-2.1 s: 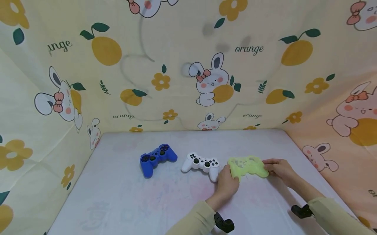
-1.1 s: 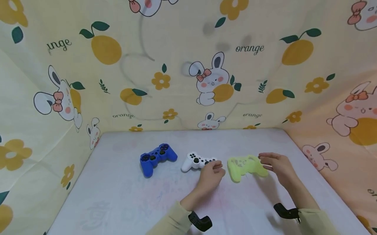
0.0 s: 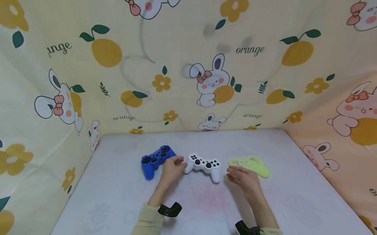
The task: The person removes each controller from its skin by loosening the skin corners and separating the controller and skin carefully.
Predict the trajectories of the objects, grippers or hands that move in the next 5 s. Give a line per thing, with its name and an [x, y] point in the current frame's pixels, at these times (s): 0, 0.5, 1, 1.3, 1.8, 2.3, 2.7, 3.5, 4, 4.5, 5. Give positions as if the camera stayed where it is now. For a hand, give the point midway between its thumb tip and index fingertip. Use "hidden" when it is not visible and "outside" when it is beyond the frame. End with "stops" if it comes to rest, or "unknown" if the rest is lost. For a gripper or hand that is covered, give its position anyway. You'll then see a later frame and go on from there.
left hand: [189, 160] [189, 162] [190, 162] [190, 162] [190, 163] [191, 166] [191, 170] [194, 171] stops
right hand: [232, 168] [229, 170] [224, 172] [222, 173] [222, 173] [224, 169] [225, 168] [225, 170] stops

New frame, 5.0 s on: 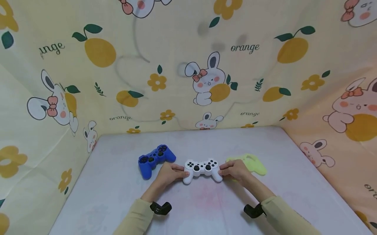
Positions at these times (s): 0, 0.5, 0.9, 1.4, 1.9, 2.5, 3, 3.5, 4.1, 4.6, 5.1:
left hand: [191, 172] [184, 171] [153, 170] [142, 168] stops
right hand: [222, 171] [221, 164] [214, 152] [193, 146] [181, 148] [177, 149] [176, 151] [175, 153] stops

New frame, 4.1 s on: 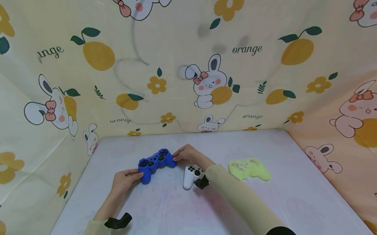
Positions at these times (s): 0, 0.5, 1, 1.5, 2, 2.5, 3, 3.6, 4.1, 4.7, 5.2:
game controller in blue silicone skin: [156, 161] [156, 161] [156, 162] [156, 154] [162, 158] [172, 165] [183, 174] [197, 184] [208, 194] [209, 197] [209, 198]
left hand: [145, 172] [145, 172] [144, 171] [143, 164] [148, 166] [155, 172] [166, 180] [180, 189] [190, 199] [193, 202] [193, 203]
right hand: [177, 158] [178, 158] [177, 158] [179, 153] [187, 158] [198, 167] [209, 177] [223, 190] [233, 199] [234, 204] [234, 205]

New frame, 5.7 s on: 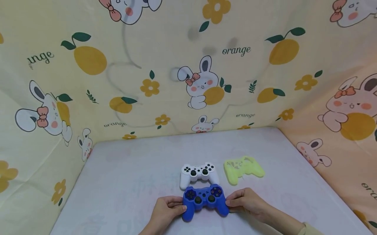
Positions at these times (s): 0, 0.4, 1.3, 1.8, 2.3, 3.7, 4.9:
left hand: [190, 204] [190, 205] [190, 205] [189, 205] [189, 205] [193, 196] [195, 200]
right hand: [229, 203] [230, 203] [229, 203] [229, 203] [230, 203] [222, 193] [220, 190]

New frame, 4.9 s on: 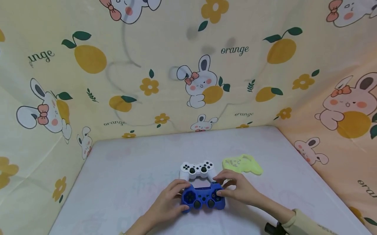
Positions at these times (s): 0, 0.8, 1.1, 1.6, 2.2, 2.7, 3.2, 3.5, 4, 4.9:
left hand: [193, 196] [202, 195] [206, 196] [206, 199] [206, 202] [206, 201] [206, 199] [205, 196] stops
right hand: [218, 187] [215, 192] [214, 191] [219, 186] [224, 189] [224, 190] [219, 187] [218, 185] [226, 189] [216, 186]

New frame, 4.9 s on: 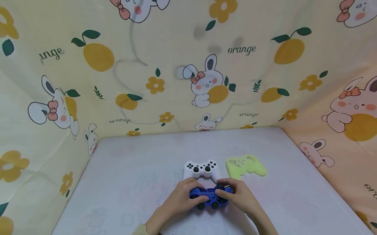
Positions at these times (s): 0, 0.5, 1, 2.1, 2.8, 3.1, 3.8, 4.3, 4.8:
left hand: [210, 194] [206, 190] [205, 194] [198, 184] [195, 185] [200, 188] [204, 195] [204, 193] [195, 196]

